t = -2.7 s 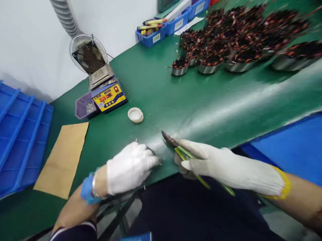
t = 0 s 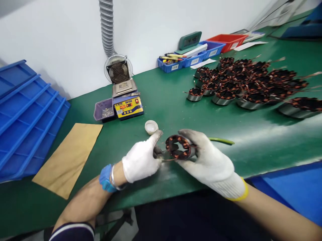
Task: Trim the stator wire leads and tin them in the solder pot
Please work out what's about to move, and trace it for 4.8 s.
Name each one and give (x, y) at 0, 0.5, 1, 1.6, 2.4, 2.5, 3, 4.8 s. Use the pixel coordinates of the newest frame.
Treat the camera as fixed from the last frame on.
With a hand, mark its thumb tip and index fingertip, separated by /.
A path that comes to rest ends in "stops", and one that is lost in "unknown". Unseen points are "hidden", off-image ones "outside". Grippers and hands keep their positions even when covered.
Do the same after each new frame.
copper-wound stator: (180, 147) (171, 125) (168, 124) (172, 125) (172, 124) (169, 126) (168, 125) (130, 69)
left hand: (159, 160)/(162, 133) (155, 141)/(144, 116) (156, 136)/(152, 121) (154, 136)/(152, 121) (154, 136)/(151, 122) (154, 136)/(151, 122) (154, 136)/(152, 122) (157, 134)/(147, 118)
right hand: (179, 154)/(178, 132) (167, 133)/(170, 115) (167, 132)/(166, 118) (169, 132)/(172, 116) (170, 131)/(173, 115) (169, 132)/(169, 116) (167, 131)/(168, 116) (127, 60)/(129, 66)

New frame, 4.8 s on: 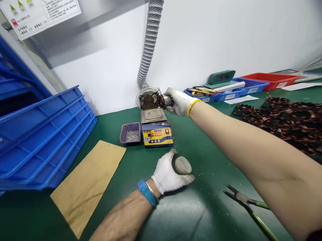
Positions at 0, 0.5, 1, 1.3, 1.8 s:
copper-wound stator: (165, 101) (157, 103) (155, 100) (154, 98) (153, 102)
left hand: (194, 179)/(178, 153) (191, 175)/(180, 155) stops
right hand: (164, 93)/(165, 98) (151, 97)/(154, 100) unknown

